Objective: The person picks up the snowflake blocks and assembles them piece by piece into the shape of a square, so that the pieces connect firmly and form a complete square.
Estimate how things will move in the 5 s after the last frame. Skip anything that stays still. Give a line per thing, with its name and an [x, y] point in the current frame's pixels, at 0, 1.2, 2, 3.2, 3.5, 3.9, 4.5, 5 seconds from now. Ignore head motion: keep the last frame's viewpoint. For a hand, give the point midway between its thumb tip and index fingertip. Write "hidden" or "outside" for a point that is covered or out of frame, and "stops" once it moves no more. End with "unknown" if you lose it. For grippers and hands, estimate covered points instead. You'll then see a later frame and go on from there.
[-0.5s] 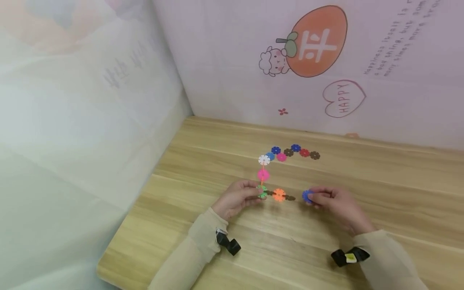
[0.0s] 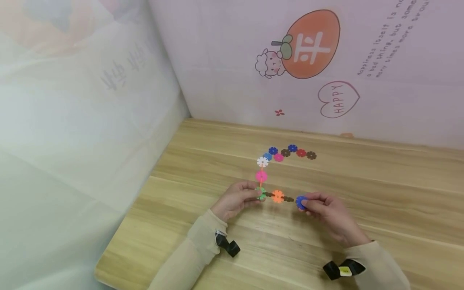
multicolored snowflake block assembly: [262, 185] [265, 187] [271, 193] [272, 200] [271, 201] stops
dark blue snowflake block: [302, 203] [299, 201] [305, 206] [304, 213] stops
left hand: [266, 192] [268, 193] [275, 199] [276, 192] [276, 193] [276, 194] stops
right hand: [307, 200] [304, 200] [310, 205] [308, 209] [311, 205] [321, 178] [316, 157] [314, 157]

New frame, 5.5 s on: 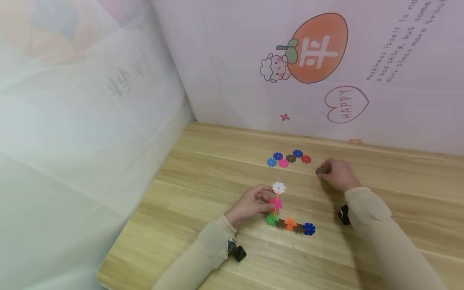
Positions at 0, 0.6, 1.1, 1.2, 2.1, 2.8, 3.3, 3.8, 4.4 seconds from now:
multicolored snowflake block assembly: [275, 213] [275, 219] [274, 220] [274, 220] [275, 226] [273, 226] stops
dark blue snowflake block: [309, 229] [310, 236] [310, 238] [310, 236] [312, 244] stops
brown snowflake block: [320, 171] [301, 189] [292, 198] [291, 198] [290, 201] [288, 201] stops
left hand: [280, 200] [282, 195] [282, 196] [282, 196] [284, 200] [283, 199] [282, 198] [283, 201] [289, 202]
right hand: [325, 171] [307, 190] [298, 200] [298, 200] [294, 206] [294, 204] [315, 177] [312, 159] [312, 166]

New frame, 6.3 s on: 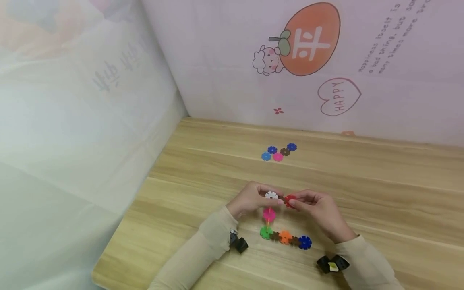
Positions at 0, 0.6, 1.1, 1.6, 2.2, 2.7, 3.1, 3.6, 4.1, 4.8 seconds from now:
multicolored snowflake block assembly: [268, 224] [269, 232] [272, 238] [272, 236] [273, 222] [275, 223] stops
dark blue snowflake block: [305, 242] [308, 241] [312, 233] [303, 216] [292, 191] [297, 191] [300, 193] [303, 196] [304, 197] [303, 201]
brown snowflake block: [281, 197] hidden hidden [258, 208] [255, 207] [258, 209] [259, 210] stops
red snowflake block: [289, 201] [286, 202] [277, 201] [263, 201] [256, 197] [259, 199] [261, 200] stops
pink snowflake block: [278, 157] [278, 157] [278, 157] [278, 157] [278, 157] [277, 157] [281, 164] [280, 178] [273, 187] [264, 194]
left hand: [288, 199] [284, 199] [281, 201] [268, 201] [261, 198] [264, 200] [265, 201] stops
right hand: [294, 201] [291, 200] [281, 199] [291, 181] [282, 161] [280, 159] [283, 167] [285, 178] [278, 187] [270, 195]

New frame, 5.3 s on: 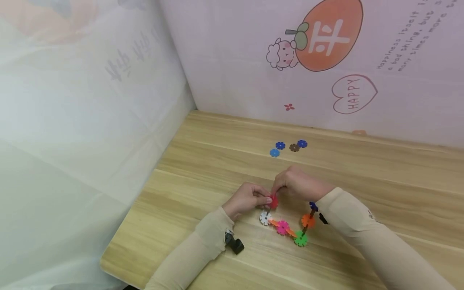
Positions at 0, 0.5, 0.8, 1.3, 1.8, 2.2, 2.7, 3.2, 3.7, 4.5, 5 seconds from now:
dark blue snowflake block: [314, 206] [312, 205] [309, 201] [308, 201] [309, 201] [308, 200] [308, 198] [310, 200] [311, 201] stops
dark blue snowflake block: [302, 143] [302, 143] [302, 143] [302, 143] [303, 145] [303, 146] [305, 162] [288, 178] [279, 185] [275, 191] [273, 192]
right hand: [278, 195] [274, 193] [298, 179] [314, 165] [308, 147] [305, 147] [305, 165] [289, 176] [281, 184] [274, 190] [273, 188]

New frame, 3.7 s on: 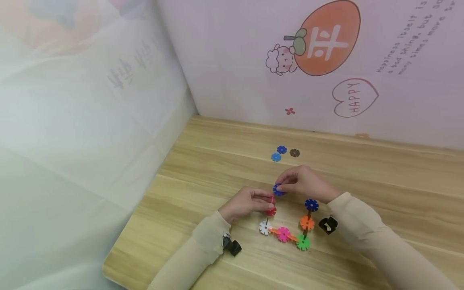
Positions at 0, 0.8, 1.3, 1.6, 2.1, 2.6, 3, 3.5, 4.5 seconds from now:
dark blue snowflake block: [279, 189] [274, 195] [273, 197] stops
brown snowflake block: [294, 152] [294, 152] [294, 152] [294, 152] [294, 152] [294, 152] [294, 153] [301, 167] [298, 196]
right hand: [282, 188] [274, 195] [273, 192] [277, 195] [274, 192] [302, 160] [297, 154] [304, 169] [304, 199]

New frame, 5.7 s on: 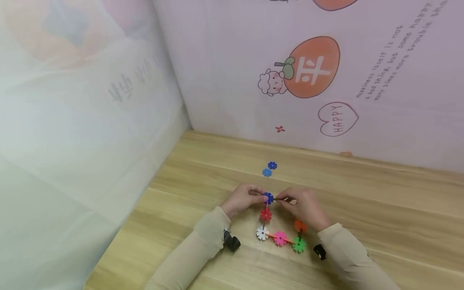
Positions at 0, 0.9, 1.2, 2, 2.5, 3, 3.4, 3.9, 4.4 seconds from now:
light blue snowflake block: [267, 172] [267, 172] [267, 172] [266, 172] [272, 176] [286, 188] [287, 198] [284, 200] [284, 201]
right hand: [281, 202] [283, 199] [292, 186] [271, 172] [276, 178] [289, 190] [290, 199] [287, 201] [286, 202]

